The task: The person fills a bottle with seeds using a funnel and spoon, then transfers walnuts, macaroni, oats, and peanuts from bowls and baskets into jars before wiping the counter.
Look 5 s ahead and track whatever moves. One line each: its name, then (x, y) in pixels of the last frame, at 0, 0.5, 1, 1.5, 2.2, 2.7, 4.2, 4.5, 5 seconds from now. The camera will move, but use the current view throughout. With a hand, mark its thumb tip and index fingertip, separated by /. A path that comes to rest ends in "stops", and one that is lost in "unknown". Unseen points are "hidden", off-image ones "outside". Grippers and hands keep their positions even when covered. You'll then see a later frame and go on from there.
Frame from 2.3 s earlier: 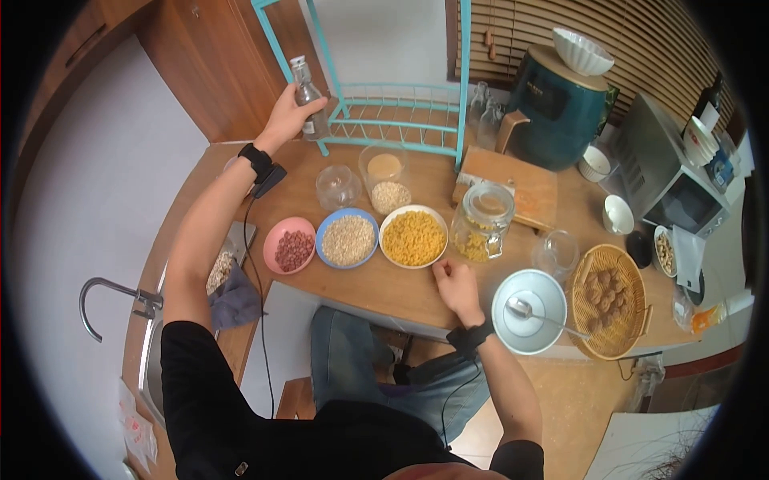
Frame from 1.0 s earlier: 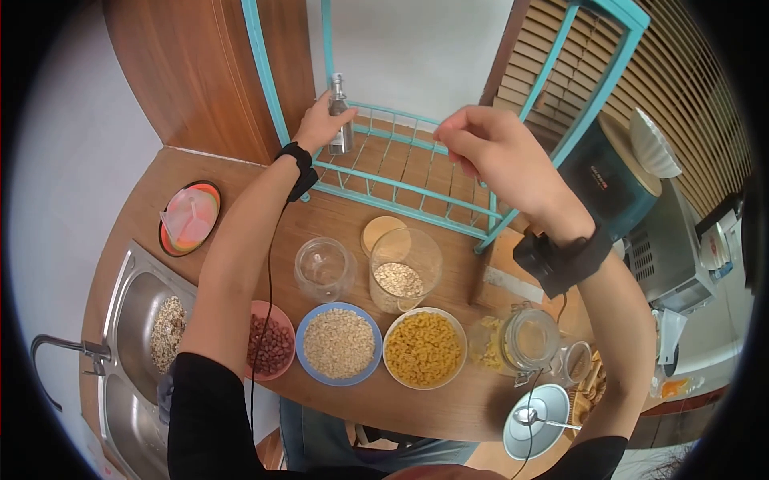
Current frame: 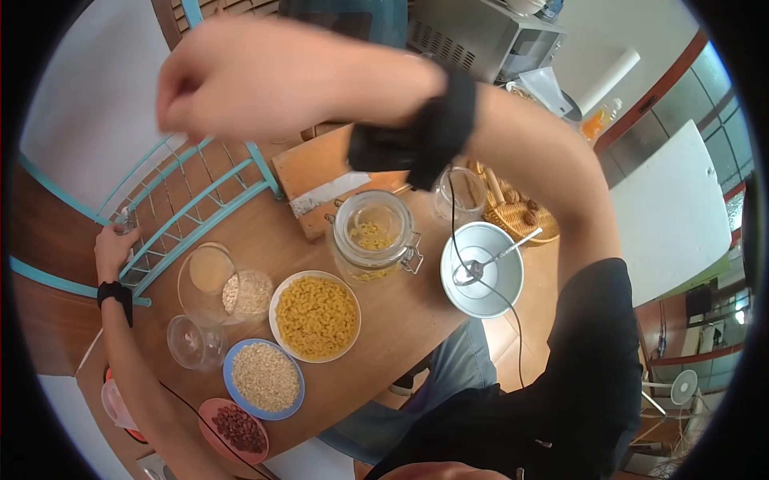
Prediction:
small glass bottle: (124, 223) (130, 247) stops
round wicker basket with handles: (517, 206) (517, 206) (517, 206) (517, 206) (517, 206) (517, 206) (587, 191) (448, 385) (342, 447)
round clear glass jar: (459, 194) (459, 194) (459, 194) (459, 194) (459, 194) (506, 177) (404, 362) stops
left hand: (138, 229)/(118, 230) (100, 233)/(98, 229) (500, 308)/(491, 274) (492, 183)/(471, 162) (451, 194)/(437, 195) (499, 178)/(479, 175) (405, 423)/(371, 400) outside/(412, 467) outside
right hand: (180, 119)/(183, 125) (696, 91)/(683, 71) (557, 197)/(551, 178) (531, 206)/(528, 192) (535, 199)/(529, 184) (575, 208)/(581, 201) (636, 203)/(629, 201) (567, 344)/(544, 337) (434, 449)/(390, 421)

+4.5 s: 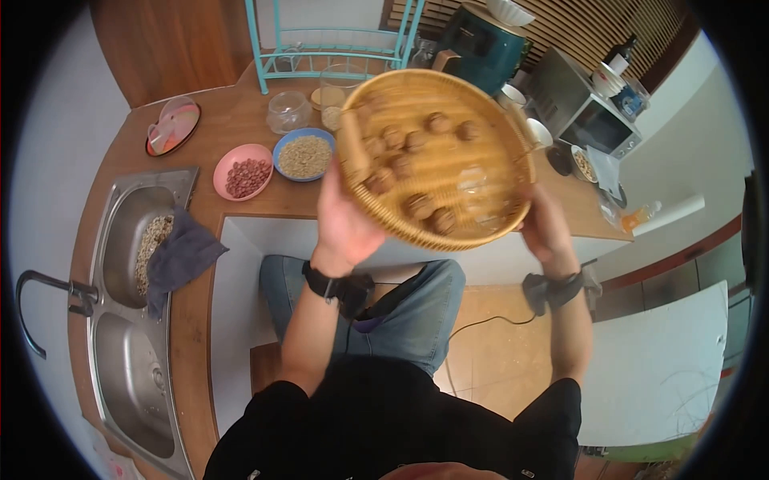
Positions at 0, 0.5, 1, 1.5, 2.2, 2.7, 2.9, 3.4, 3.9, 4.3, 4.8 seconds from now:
round wicker basket with handles: (435, 158) (311, 216) (295, 222) (294, 229) (305, 226) (309, 225) (307, 224) (302, 223) stops
brown walnut: hidden (312, 171) (312, 171) (286, 171) (402, 185) (400, 200) stops
brown walnut: hidden hidden hidden (303, 260) (303, 260) (303, 260) (302, 257) (302, 252) (410, 174) (404, 192) hidden
left hand: (337, 155)/(391, 138) (211, 266)/(235, 230) (230, 270)/(238, 239) (233, 277)/(238, 246) (245, 271)/(251, 237) (252, 269)/(258, 236) (251, 270)/(258, 234) (246, 268)/(252, 234) stops
right hand: (523, 188)/(508, 178) (393, 198)/(381, 172) (360, 161)/(356, 135) (299, 193)/(289, 185) (405, 190)/(398, 184) (327, 263)/(305, 242) (307, 285)/(290, 258) (304, 258)/(301, 250) (405, 176)/(411, 170) (400, 177)/(404, 169) (351, 215)/(347, 205)

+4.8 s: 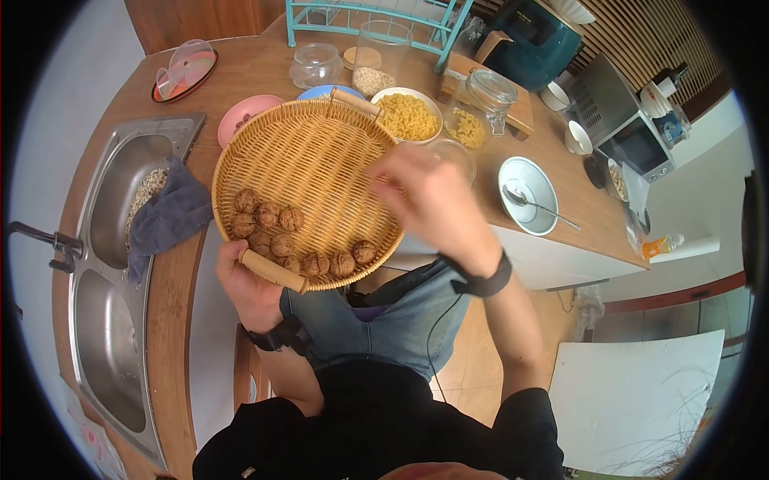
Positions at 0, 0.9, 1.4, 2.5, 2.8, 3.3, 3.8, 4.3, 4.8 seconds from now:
pair of brown walnuts: (329, 264) (322, 249) (442, 176) hidden hidden hidden hidden hidden hidden
brown walnut: hidden hidden (341, 265) (403, 174) (440, 173) hidden hidden hidden hidden
brown walnut: (291, 218) (291, 218) (291, 218) (291, 218) (291, 218) (291, 218) (304, 216) (443, 160) hidden
brown walnut: hidden hidden (265, 216) (265, 216) (265, 216) (265, 216) (265, 216) (265, 216) (287, 218)
right hand: (382, 190)/(380, 176) (326, 259)/(326, 232) (469, 151)/(469, 148) (389, 188)/(391, 161) (453, 159)/(451, 146) (335, 237)/(320, 198) (315, 227)/(302, 199) (455, 162)/(450, 144) (328, 250)/(302, 220)

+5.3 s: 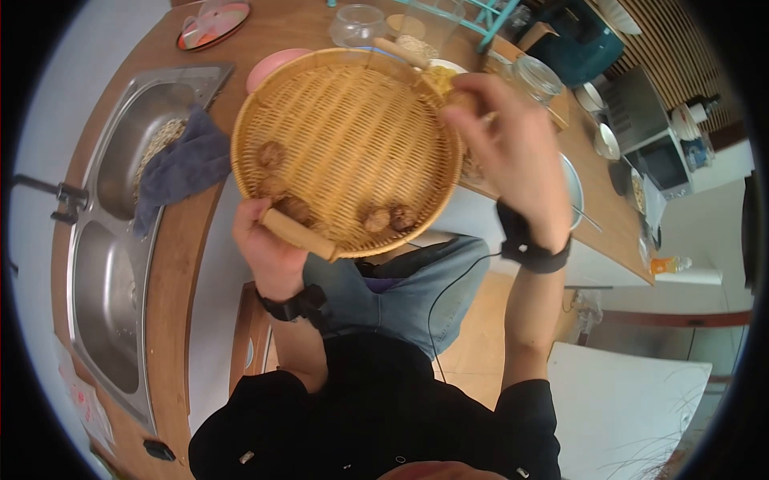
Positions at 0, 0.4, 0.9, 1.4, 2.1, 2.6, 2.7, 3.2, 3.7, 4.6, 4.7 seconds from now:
brown walnut: (461, 103) (484, 133) hidden hidden hidden hidden hidden hidden hidden hidden hidden
pair of brown walnuts: (390, 220) (390, 220) (390, 220) (377, 224) (490, 145) hidden hidden hidden hidden hidden hidden
handful of brown walnuts: (278, 186) (278, 186) (278, 186) (278, 186) (278, 186) (278, 186) (292, 176) (324, 168) (495, 146) (488, 142) hidden
left hand: (258, 201)/(276, 157) (265, 197)/(280, 156) (267, 197)/(284, 155) (276, 199)/(293, 158) unknown
right hand: (456, 119)/(459, 91) (489, 138)/(488, 120) (459, 144)/(457, 128) (389, 235)/(374, 216) (506, 139)/(511, 112) (350, 195)/(320, 160) (312, 209)/(277, 175) (329, 195)/(329, 182) (504, 120)/(503, 114) (504, 118)/(504, 111) (483, 127)/(482, 113)

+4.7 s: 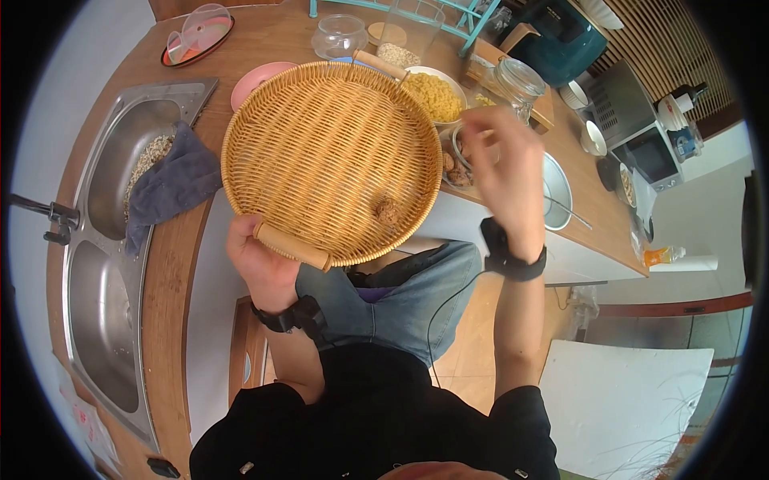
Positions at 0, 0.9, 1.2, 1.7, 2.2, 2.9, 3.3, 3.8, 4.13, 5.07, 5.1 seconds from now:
round wicker basket with handles: (332, 164) (329, 160) (367, 160) (624, 229) (608, 228) (601, 217) stops
round clear glass jar: (460, 158) (460, 158) (460, 158) (460, 158) (484, 152) (485, 145) outside outside outside stops
left hand: (249, 218)/(263, 176) (242, 219)/(253, 180) (260, 227)/(285, 180) (444, 193)/(443, 152) (502, 177)/(499, 125) (507, 167)/(513, 119) outside outside outside (530, 69)/(535, 31) (533, 82)/(540, 41)
right hand: (468, 134)/(467, 120) (479, 148)/(481, 144) (485, 200)/(492, 162) (639, 286)/(634, 276) (623, 264)/(621, 265) (598, 214)/(599, 210) (583, 211)/(582, 207) (582, 214)/(580, 210) (581, 215)/(578, 212) (596, 226)/(592, 221) (596, 231)/(593, 226)

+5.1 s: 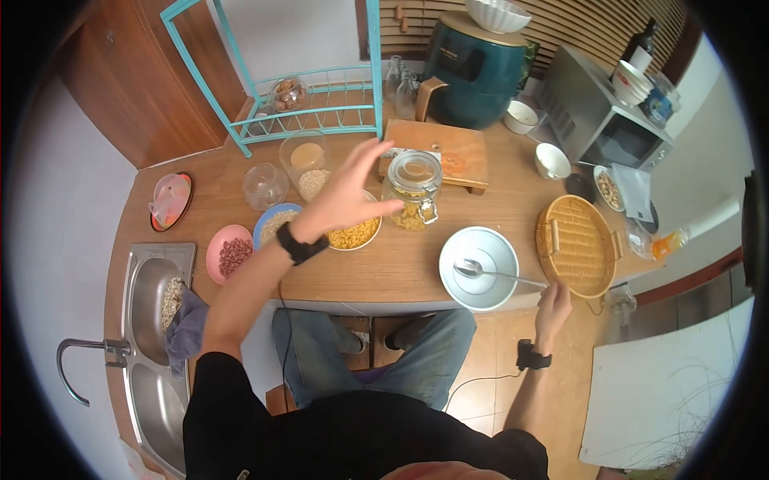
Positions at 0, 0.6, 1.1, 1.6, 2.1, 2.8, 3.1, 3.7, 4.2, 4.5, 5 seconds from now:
clip-top glass jar with macaroni: (412, 190) (415, 192) (408, 240) (403, 249) (399, 243) (402, 238) (402, 244) (407, 250) stops
white bowl of macaroni: (350, 224) (350, 224) (350, 224) (350, 224) (350, 224) (350, 224) (350, 224) (347, 227) (331, 248) (323, 259) (320, 286)
long metal spoon: (494, 274) (494, 274) (494, 274) (494, 274) (494, 274) (494, 274) (494, 274) (494, 274) (519, 285) (506, 268) (383, 280)
left hand: (396, 200)/(393, 145) (437, 203)/(435, 155) (434, 252)/(431, 209) (404, 161)/(399, 180) (400, 197)/(406, 202) (337, 251)/(338, 255) (333, 242)/(335, 250) (332, 248)/(338, 253) (309, 274)/(316, 276) (301, 287)/(313, 287) (282, 307)/(301, 304)
right hand: (555, 284)/(551, 278) (443, 327)/(443, 319) (399, 268)/(456, 235) (390, 278)/(421, 252) (390, 275)/(407, 273) (392, 270)/(408, 264) (404, 282)/(421, 270) (528, 298)/(520, 293) (554, 294)/(540, 285) (560, 302)/(544, 288) (442, 295)/(421, 285)

